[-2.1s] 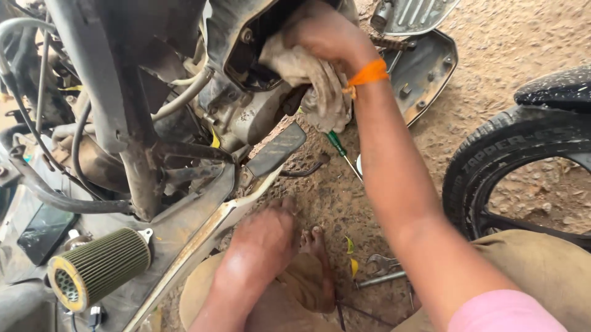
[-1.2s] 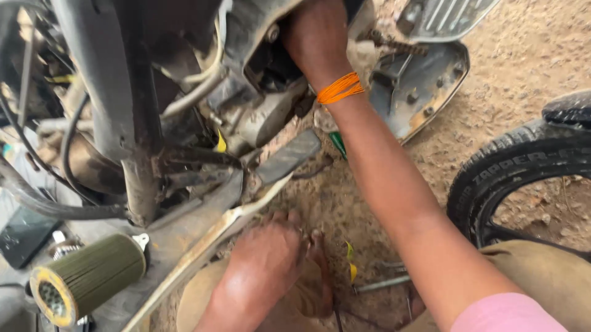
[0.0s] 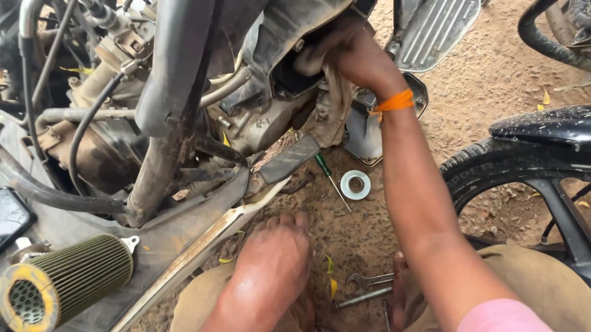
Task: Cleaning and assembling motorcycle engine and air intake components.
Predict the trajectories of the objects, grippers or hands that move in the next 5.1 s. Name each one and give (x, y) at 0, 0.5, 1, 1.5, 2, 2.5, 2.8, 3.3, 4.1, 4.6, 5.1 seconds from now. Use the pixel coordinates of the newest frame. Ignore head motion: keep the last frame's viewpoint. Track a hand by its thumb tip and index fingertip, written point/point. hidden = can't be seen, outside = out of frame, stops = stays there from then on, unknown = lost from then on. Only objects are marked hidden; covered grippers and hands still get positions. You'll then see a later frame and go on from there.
dirty beige rag: (331, 100) (322, 123) (339, 167) (335, 231) (312, 153) (313, 145) (309, 142) (334, 100) (361, 94) (360, 107) (354, 100)
left hand: (297, 249)/(296, 228) (296, 238)/(294, 220) (324, 228)/(302, 189) (315, 193)/(315, 192) (329, 92)/(298, 50) (321, 116)/(314, 59) (292, 76)/(290, 43) (339, 60)/(331, 47) (340, 45)/(337, 38) (363, 40)/(348, 34) (337, 21)/(334, 28)
right hand: (326, 55)/(312, 52) (297, 60)/(296, 47) (364, 149)/(354, 139) (370, 199)/(357, 181) (394, 165)/(385, 147) (388, 161)/(392, 152) (394, 162)/(394, 157) (397, 159)/(396, 155) (400, 158)/(395, 152) (390, 166)/(388, 157) (386, 167)/(384, 164)

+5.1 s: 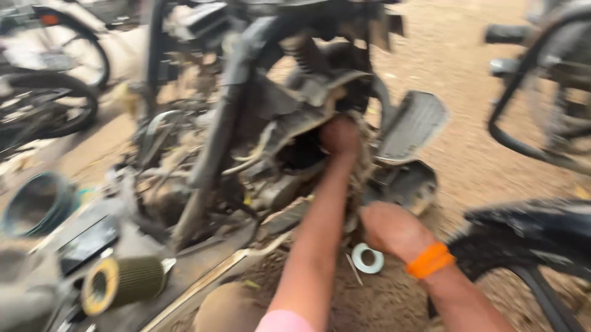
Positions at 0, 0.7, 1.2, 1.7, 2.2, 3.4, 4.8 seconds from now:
dirty beige rag: (360, 175) (338, 205) (352, 173) (336, 176) (332, 173) (344, 180) (356, 299)
black plastic air filter cover: (404, 187) (404, 187) (404, 187) (404, 187) (404, 187) (404, 187) (376, 197)
left hand: (347, 120)/(345, 124) (343, 170)/(345, 161) (282, 151)/(275, 128) (287, 148)/(277, 120) (289, 151)/(276, 121) (286, 165)/(278, 124) (354, 220)/(348, 227)
right hand: (372, 225)/(372, 223) (342, 185)/(342, 175) (361, 124)/(374, 114) (346, 124)/(351, 117) (339, 130)/(341, 119) (348, 139)/(354, 132) (320, 326)/(322, 330)

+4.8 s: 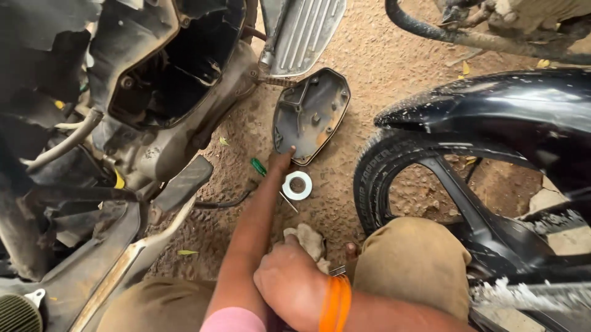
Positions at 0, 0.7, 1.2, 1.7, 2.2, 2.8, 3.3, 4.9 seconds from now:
dirty beige rag: (307, 242) (306, 230) (264, 264) (280, 283) outside outside (319, 298) hidden
black plastic air filter cover: (311, 115) (331, 117) (317, 110) (199, 224) (24, 213) (41, 267) hidden (32, 297)
left hand: (295, 147)/(290, 156) (280, 139)/(298, 112) (284, 144)/(281, 130) (109, 186)/(101, 180) outside outside unknown
right hand: (275, 284)/(279, 286) (277, 280)/(282, 278) (278, 270)/(277, 263) (286, 286)/(288, 266) (151, 265)/(136, 228) outside (296, 282)/(298, 273) (300, 201)/(305, 197)

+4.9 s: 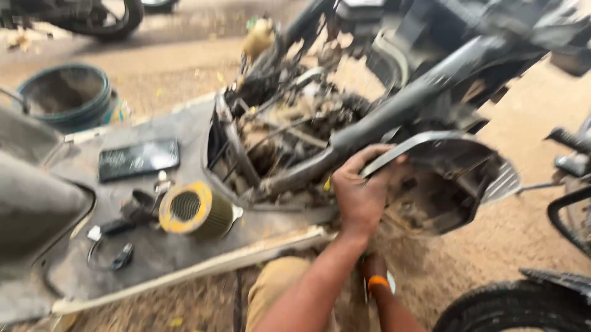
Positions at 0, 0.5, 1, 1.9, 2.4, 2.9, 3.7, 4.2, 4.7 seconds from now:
black plastic air filter cover: (439, 184) (446, 185) (453, 192) (503, 158) (472, 151) (469, 178) (470, 178) (473, 178) (478, 173)
metal screwdriver shaft: hidden (371, 274) (418, 264) (581, 231) (568, 236) (496, 222) (456, 238) (457, 242) (456, 245)
left hand: (402, 157)/(395, 148) (410, 154)/(404, 147) (414, 154)/(408, 150) (422, 167)/(411, 148) (402, 164)/(397, 161) (413, 175)/(410, 162) stops
right hand: (361, 264)/(365, 265) (365, 292)/(365, 291) unknown

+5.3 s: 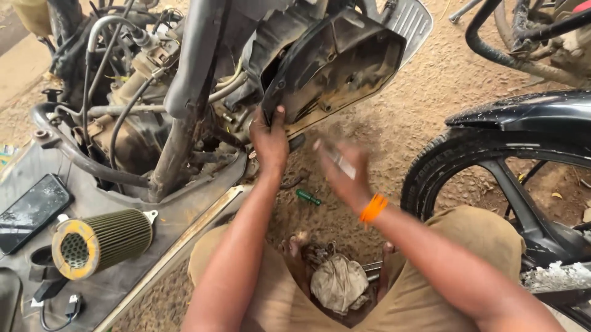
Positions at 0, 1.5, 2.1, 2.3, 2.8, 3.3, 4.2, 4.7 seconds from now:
metal screwdriver shaft: (336, 160) (346, 163) (334, 171) (341, 166) (351, 174) (358, 148) (356, 135) (350, 127)
right hand: (321, 143)/(318, 140) (329, 152)/(327, 144) (330, 157)/(326, 153) (329, 148)/(329, 148) (341, 149)/(343, 158) (345, 137)/(343, 135) (353, 122)/(350, 111) (339, 117)/(339, 112)

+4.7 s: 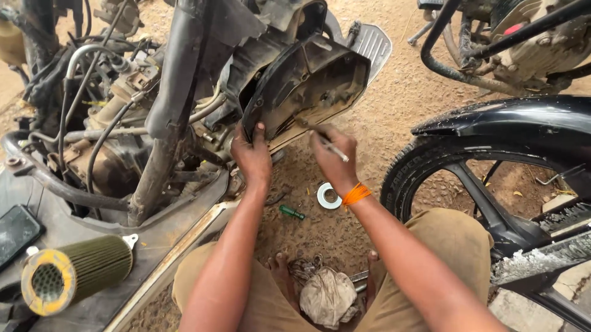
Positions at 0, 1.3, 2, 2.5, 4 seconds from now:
metal screwdriver shaft: (325, 142) (342, 136) (368, 127) (363, 119) (335, 137)
right hand: (313, 134)/(313, 128) (332, 124)/(327, 117) (352, 121)/(351, 114) (349, 117)/(351, 111) (335, 129)/(332, 135)

